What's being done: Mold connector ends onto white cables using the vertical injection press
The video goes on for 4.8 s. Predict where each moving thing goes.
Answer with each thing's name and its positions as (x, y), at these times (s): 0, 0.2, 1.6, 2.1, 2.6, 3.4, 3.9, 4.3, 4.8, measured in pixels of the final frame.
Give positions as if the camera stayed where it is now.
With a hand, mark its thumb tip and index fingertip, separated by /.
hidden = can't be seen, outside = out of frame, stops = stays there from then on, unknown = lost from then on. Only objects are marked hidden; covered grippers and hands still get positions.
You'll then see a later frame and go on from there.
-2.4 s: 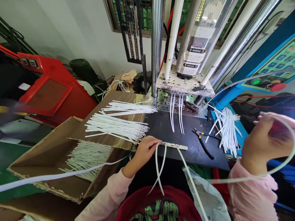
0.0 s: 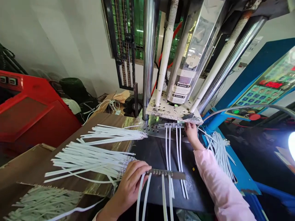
slotted metal jig bar: (165, 174) (169, 162) hidden hidden hidden (169, 119) (169, 119) (169, 119) hidden
white cable: (146, 198) (150, 203) (166, 145) (165, 144) (165, 144) (166, 147) stops
white cable: (164, 200) (171, 211) (169, 145) (169, 144) (169, 144) (170, 148) stops
white cable: (139, 198) (136, 206) (159, 144) stops
white cable: (171, 200) (178, 209) (174, 145) (174, 144) (174, 145) (174, 150) stops
left hand: (145, 173)/(151, 169) (149, 165)/(154, 159) (161, 116)/(161, 112) (162, 122)/(164, 122) (163, 121)/(165, 119) (143, 187)/(136, 156) (123, 197)/(133, 168) (121, 195)/(133, 168) (128, 197)/(135, 170)

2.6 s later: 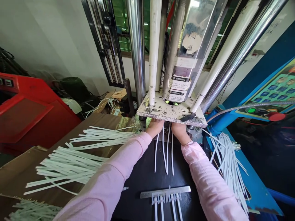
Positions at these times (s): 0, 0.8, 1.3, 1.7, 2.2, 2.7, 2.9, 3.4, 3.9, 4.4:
slotted metal jig bar: (165, 192) (165, 192) (165, 192) (165, 192) (165, 192) outside outside outside outside outside
bunch of four white cables: (168, 210) (168, 210) (168, 210) (168, 210) (168, 210) outside outside outside outside outside
white cable: (164, 149) (160, 155) stops
white cable: (172, 150) (169, 155) stops
white plastic runner scrap: (166, 198) (166, 198) (166, 198) (166, 198) (166, 198) (161, 206) (156, 208) outside hidden hidden
left hand: (162, 122)/(164, 120) (132, 205)/(124, 168) (112, 213)/(123, 179) (109, 211)/(123, 179) (116, 214)/(124, 183) (150, 201)/(151, 198) (142, 213)/(146, 207) (133, 192)/(135, 196) (135, 200)/(138, 202) (152, 214)/(156, 213)

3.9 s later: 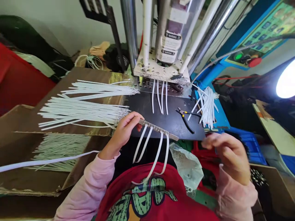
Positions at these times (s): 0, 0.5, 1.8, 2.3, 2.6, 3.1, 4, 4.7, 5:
slotted metal jig bar: (159, 130) (160, 121) (151, 123) (144, 124) (150, 124) (150, 124) (150, 124) (149, 123) (152, 124)
bunch of four white cables: (151, 152) (155, 148) (97, 93) (92, 110) hidden hidden hidden hidden hidden
white cable: hidden hidden hidden hidden hidden (104, 83) (205, 115) (178, 153) (177, 151)
white cable: hidden hidden hidden hidden hidden hidden (99, 77) (72, 97) (104, 141)
left hand: (142, 118)/(144, 121) (156, 122)/(157, 126) (97, 84)/(110, 72) (117, 109)/(117, 95) (123, 79)/(127, 82) (121, 71)/(123, 72) (124, 74)/(126, 75) (60, 26)/(42, 3) (149, 118)/(152, 120)
right hand: (221, 148)/(212, 146) (161, 127)/(163, 131) (157, 127)/(157, 124) (152, 125)/(150, 122) (141, 101)/(138, 100) (131, 94)/(132, 94) (193, 98)/(194, 97) (162, 123)/(160, 125) (162, 123)/(160, 125)

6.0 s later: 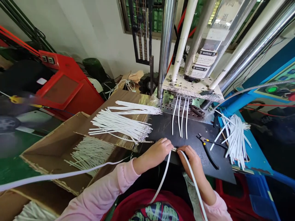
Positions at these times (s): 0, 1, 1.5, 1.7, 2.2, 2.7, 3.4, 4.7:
slotted metal jig bar: (174, 149) (172, 149) (172, 149) (172, 149) (178, 151) (177, 149) (175, 149) (171, 124)
white cable: (179, 117) (179, 117) (179, 117) (179, 117) (179, 117) (179, 117) (179, 117) (179, 133)
white cable: (183, 118) (183, 118) (183, 118) (183, 118) (183, 118) (183, 118) (183, 118) (184, 133)
white cable: (173, 115) (173, 115) (173, 115) (173, 115) (173, 115) (173, 115) (173, 115) (173, 131)
white cable: (187, 119) (187, 119) (187, 119) (187, 119) (187, 119) (187, 119) (187, 119) (191, 137)
white cable: (195, 183) (199, 181) (199, 181) (199, 181) (196, 190) (196, 190) (189, 173) (156, 135)
white cable: (164, 177) (165, 177) (165, 177) (165, 177) (165, 178) (165, 176) (168, 168) (146, 135)
white cable: hidden (130, 103) (149, 132) (160, 150) (165, 179) (166, 178) (163, 167) (140, 138)
white cable: hidden hidden (146, 111) (147, 112) (274, 180) (217, 193) (192, 174) (157, 141)
left hand: (170, 150)/(172, 152) (154, 97)/(158, 95) unknown
right hand: (180, 153)/(177, 152) (157, 114)/(157, 113) (163, 112)/(162, 112) (172, 110)/(169, 110) (228, 134)/(229, 132) (188, 152)/(185, 153) (187, 153)/(182, 149) (205, 98)/(201, 102)

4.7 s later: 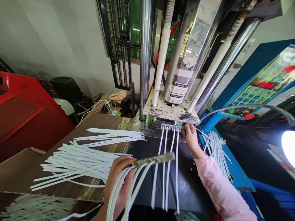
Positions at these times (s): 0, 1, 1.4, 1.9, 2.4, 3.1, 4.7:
slotted metal jig bar: (171, 125) (167, 177) stops
slotted metal jig bar: (153, 160) (150, 147) (147, 151) (145, 152) (148, 150) (166, 142) hidden
black and yellow cutting pliers: hidden hidden (205, 154) (178, 137) (173, 124) (183, 151) (186, 158)
white cable: (164, 169) (165, 211) stops
white cable: (169, 170) (175, 211) stops
white cable: (156, 169) outside stops
white cable: (177, 170) (181, 210) stops
white cable: (134, 187) (152, 203) (142, 209) (143, 199) (152, 195) (166, 186) (168, 145)
white cable: (121, 185) (129, 198) (121, 205) (125, 200) (136, 195) (151, 184) (161, 145)
white cable: (113, 190) (112, 195) (106, 206) (112, 200) (124, 194) (138, 182) (155, 145)
white cable: (137, 189) (159, 203) (148, 203) (152, 200) (160, 191) (172, 188) (170, 146)
white plastic runner scrap: (171, 128) (167, 182) stops
left hand: (132, 170)/(134, 164) (127, 149)/(130, 144) (125, 154)/(129, 148) (126, 154)/(131, 149) (132, 152)/(136, 147) (152, 141)/(154, 139) (159, 123)/(161, 123)

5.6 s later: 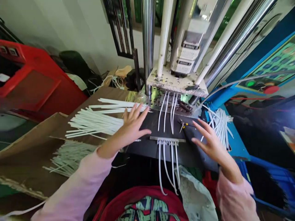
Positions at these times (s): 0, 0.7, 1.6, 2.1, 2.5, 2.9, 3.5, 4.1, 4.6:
slotted metal jig bar: (168, 139) (168, 139) (165, 139) (164, 143) (167, 150) (164, 151) (160, 139) (166, 133) (161, 138)
white cable: (165, 166) (165, 166) (166, 166) (167, 166) (163, 169) (156, 166) (154, 155) (170, 149) (76, 66)
white cable: (173, 167) (173, 167) (173, 167) (175, 169) (173, 173) (164, 172) (158, 165) (174, 150) (83, 67)
white cable: (160, 169) (160, 169) (160, 170) (160, 168) (156, 169) (149, 168) (139, 174) (166, 151) (36, 62)
white cable: (177, 166) (177, 166) (178, 167) (179, 168) (181, 176) (170, 177) (164, 167) (177, 150) (89, 68)
white plastic runner scrap: (168, 142) (168, 142) (167, 143) (171, 147) (199, 168) (216, 202) hidden hidden hidden
left hand: (149, 129)/(150, 108) (128, 150)/(139, 132) (153, 140)/(155, 136) (154, 142)/(156, 141) (154, 144)/(156, 144) (149, 140)/(151, 141) (154, 145)/(155, 150) (169, 156)/(166, 171) (60, 63)/(95, 56)
right hand: (194, 137)/(193, 122) (197, 162)/(196, 147) (176, 152)/(178, 144) (178, 139)/(176, 143) (217, 162)/(218, 168) (216, 190)/(221, 193) (161, 147)/(165, 150) (168, 138)/(171, 142) (163, 143)/(164, 140)

